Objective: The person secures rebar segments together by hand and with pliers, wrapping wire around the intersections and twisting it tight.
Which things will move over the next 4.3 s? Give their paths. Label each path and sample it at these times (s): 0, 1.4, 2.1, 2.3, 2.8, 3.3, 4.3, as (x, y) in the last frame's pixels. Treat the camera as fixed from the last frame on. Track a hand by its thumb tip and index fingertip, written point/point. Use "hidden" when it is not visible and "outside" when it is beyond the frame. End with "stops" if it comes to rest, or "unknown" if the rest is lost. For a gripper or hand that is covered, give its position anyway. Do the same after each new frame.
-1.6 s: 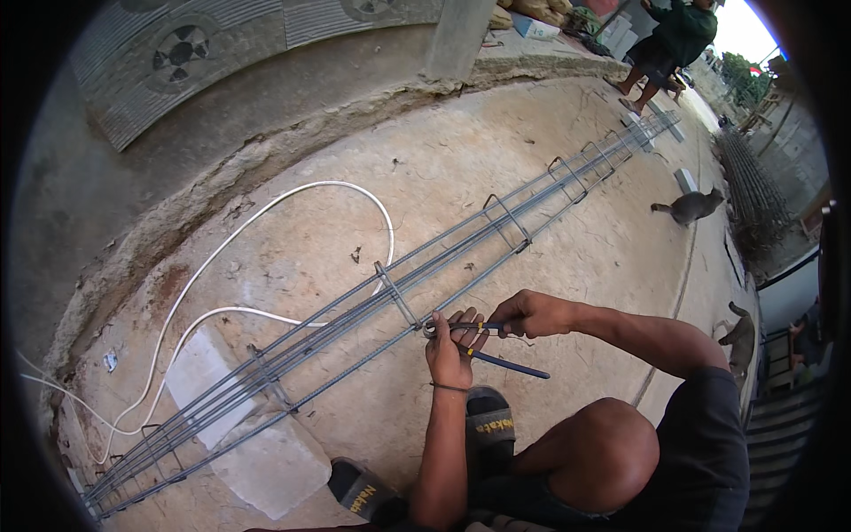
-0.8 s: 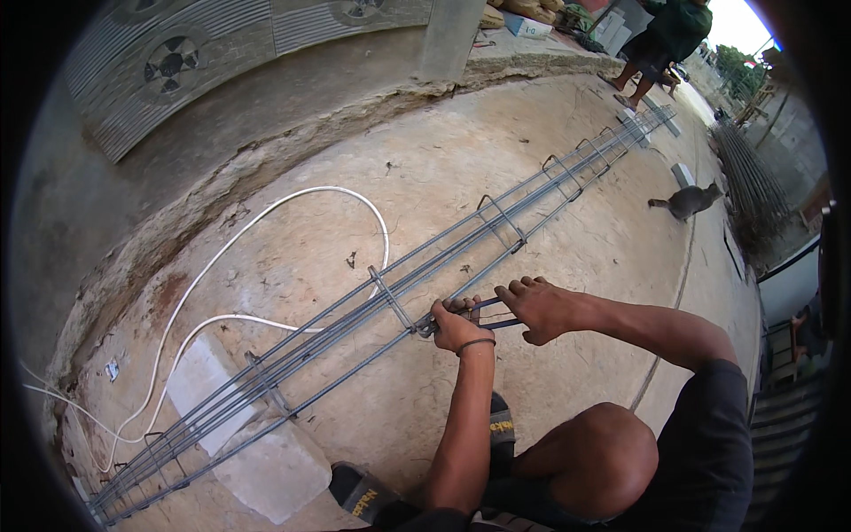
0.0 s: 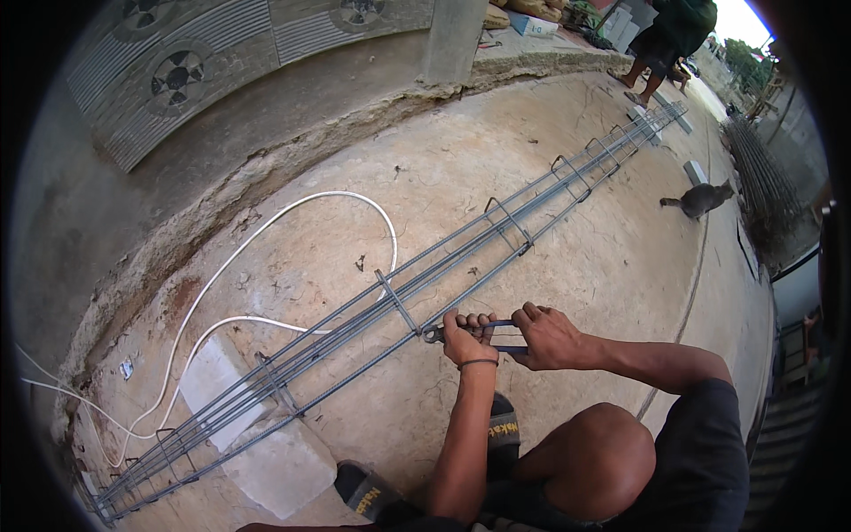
blue-handled pliers: (476, 335) (456, 364) (456, 370) (458, 354) (464, 346) (451, 359) (468, 346)
short piece of tie wire: hidden hidden hidden hidden hidden (426, 338) (390, 368)
left hand: (452, 309)/(461, 323) (452, 332)/(451, 352) (446, 336)/(452, 357) (456, 330)/(475, 321) (452, 336)/(450, 319) (437, 331)/(423, 328) (343, 372)/(355, 370)
right hand: (519, 345)/(525, 327) (472, 401)/(490, 411) (489, 397)/(490, 399) (509, 376)/(506, 356) (514, 369)/(514, 355) (501, 372)/(497, 352) (411, 365)/(413, 367)

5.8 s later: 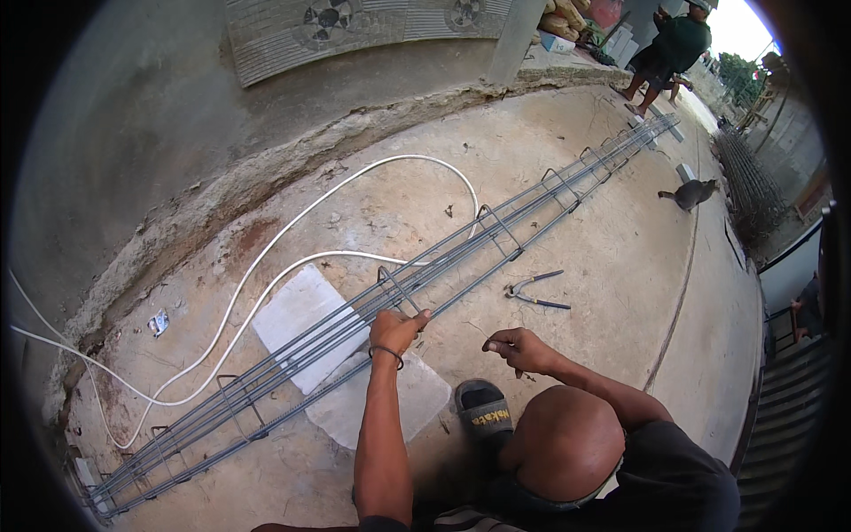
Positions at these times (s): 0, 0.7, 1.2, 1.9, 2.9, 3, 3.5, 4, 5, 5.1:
short piece of tie wire: (489, 340) (459, 329) (430, 324) (427, 320) (423, 323) (424, 323) (417, 320) (417, 316) (426, 318) (425, 319)
left hand: (429, 314)/(415, 332) (412, 324)/(391, 318) (418, 319)/(398, 304) (420, 306)/(417, 307) (414, 343)/(416, 333) (418, 342)/(417, 332) (415, 338)/(398, 326) (405, 320)/(398, 314) (423, 324)/(381, 307) (426, 320)/(384, 305)
right hand: (492, 348)/(490, 352) (463, 348)/(456, 347) (425, 330)/(417, 327) (427, 329)/(420, 326) (423, 312)/(410, 302) (422, 314)/(406, 302) (421, 311)/(401, 299) (418, 313)/(402, 300) (403, 318)/(412, 313) (401, 307)/(405, 300)

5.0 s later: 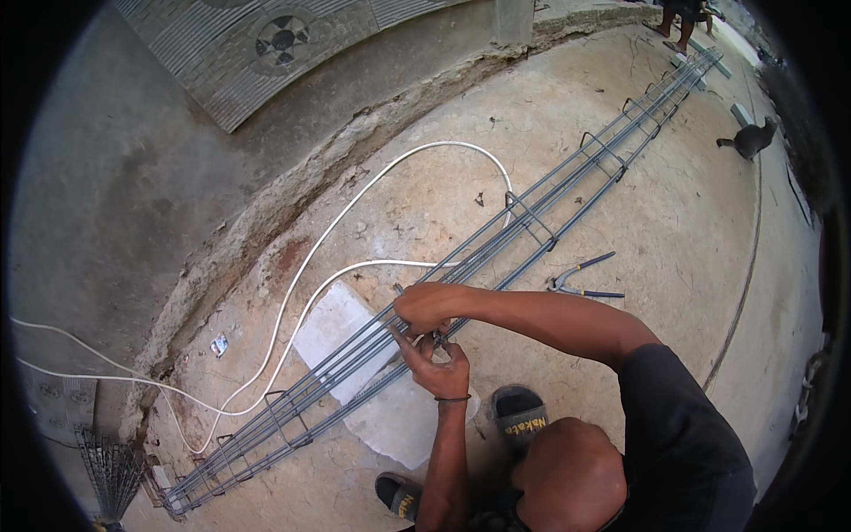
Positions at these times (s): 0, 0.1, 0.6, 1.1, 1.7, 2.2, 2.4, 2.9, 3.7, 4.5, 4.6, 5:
blue-handled pliers: (581, 279) (581, 279) (581, 279) (581, 279) (581, 279) (581, 279) (581, 279) (578, 280) (578, 288) (523, 298) (501, 285) (487, 286)
left hand: (441, 340)/(392, 329) (446, 334)/(398, 325) (433, 336)/(428, 336) (435, 330)/(432, 326) (433, 352)/(425, 344) (439, 341)/(434, 333) (453, 335)/(447, 328) (446, 341)/(445, 335) (445, 332)/(438, 324) (422, 317)/(422, 315) (412, 326)/(417, 323) (452, 332)/(468, 313)
right hand: (419, 335)/(430, 328) (419, 322)/(424, 314) (444, 323)/(438, 322) (448, 353)/(449, 348) (451, 342)/(443, 333) (448, 318)/(460, 327) (451, 318)/(472, 320) (601, 308)/(589, 276) (599, 300)/(591, 285) (543, 305)/(522, 281) (524, 295)/(499, 271) (497, 300)/(467, 284)

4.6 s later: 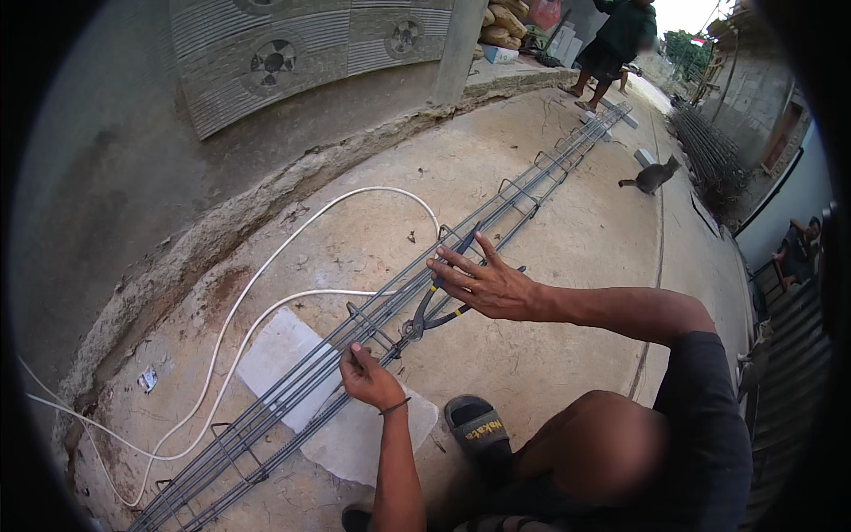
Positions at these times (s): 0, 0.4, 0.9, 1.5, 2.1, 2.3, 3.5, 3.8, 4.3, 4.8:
blue-handled pliers: (441, 302) (425, 307) (435, 315) (450, 337) (438, 322) (446, 336) (454, 340) (457, 357) (490, 330) (490, 330)
left hand: (363, 345)/(366, 344) (400, 349)/(411, 334) (406, 342)/(421, 323) (410, 322)/(421, 333) (423, 314)/(427, 307) (410, 321)/(420, 321) (429, 326)/(439, 325) (442, 332)/(444, 344) (368, 327)/(352, 322) (375, 354)/(377, 366)
right hand: (466, 303)/(442, 284) (442, 311)/(415, 298) (447, 312)/(444, 301) (484, 348)/(476, 312) (472, 311)/(479, 304) (481, 353)/(498, 345) (488, 351)/(494, 345) (493, 377)/(480, 364) (534, 326)/(532, 310) (557, 183)/(555, 177)

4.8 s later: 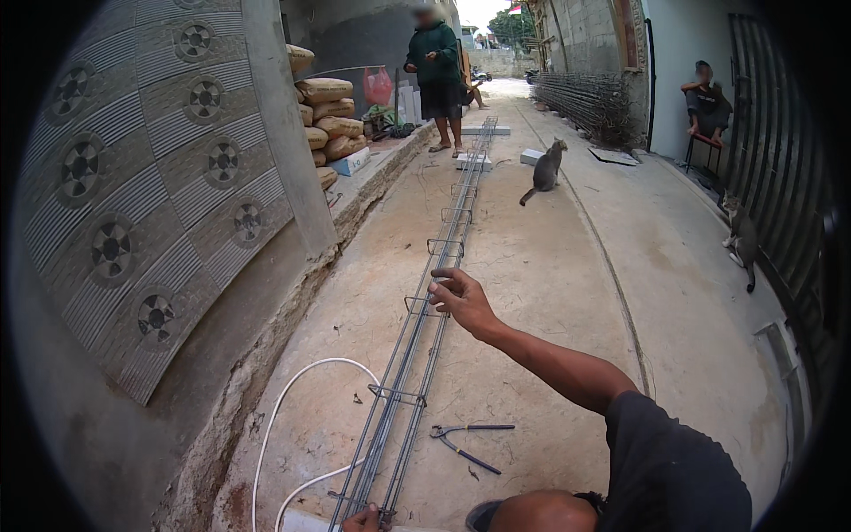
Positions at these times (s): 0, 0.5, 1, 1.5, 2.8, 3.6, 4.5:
left hand: (374, 509)/(384, 515) (380, 507)/(387, 507) (378, 504)/(381, 512) (379, 502)/(381, 510) (360, 513)/(364, 517) (360, 514)/(365, 517) (323, 506)/(317, 502)
right hand: (432, 291)/(431, 280) (489, 232)/(472, 239) (453, 351)/(449, 341) (442, 395)/(418, 379) (448, 399)/(420, 382) (447, 399)/(418, 381) (382, 300)/(380, 288)

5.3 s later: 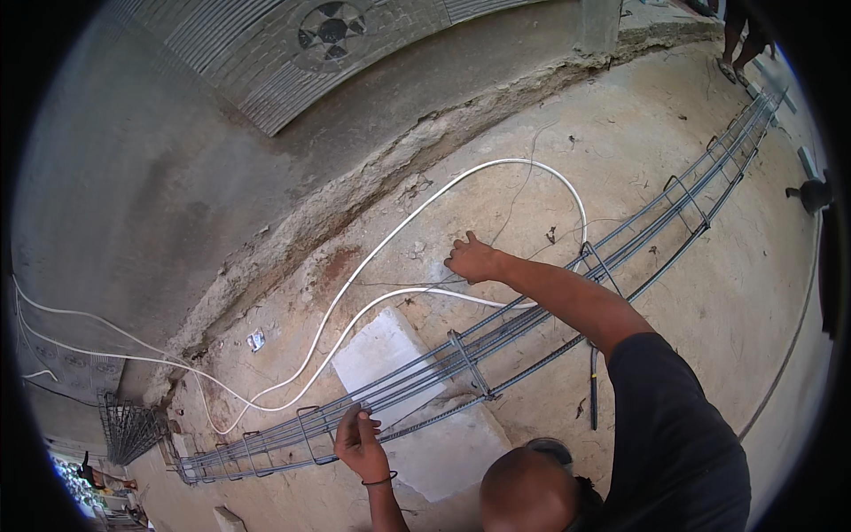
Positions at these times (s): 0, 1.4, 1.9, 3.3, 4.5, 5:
blue-handled pliers: (593, 392) (593, 392) (593, 392) (554, 531) outside outside
long strands of tie wire: (423, 283) (296, 475) (417, 504) (364, 493) outside outside
left hand: (364, 414)/(361, 407) (262, 456)/(275, 452) (365, 489)/(379, 494) (332, 489)/(333, 472) (233, 489)/(236, 482) (229, 459)/(231, 455)
right hand: (470, 278)/(456, 265) (333, 511)/(336, 489) (473, 513)/(484, 505) outside unknown

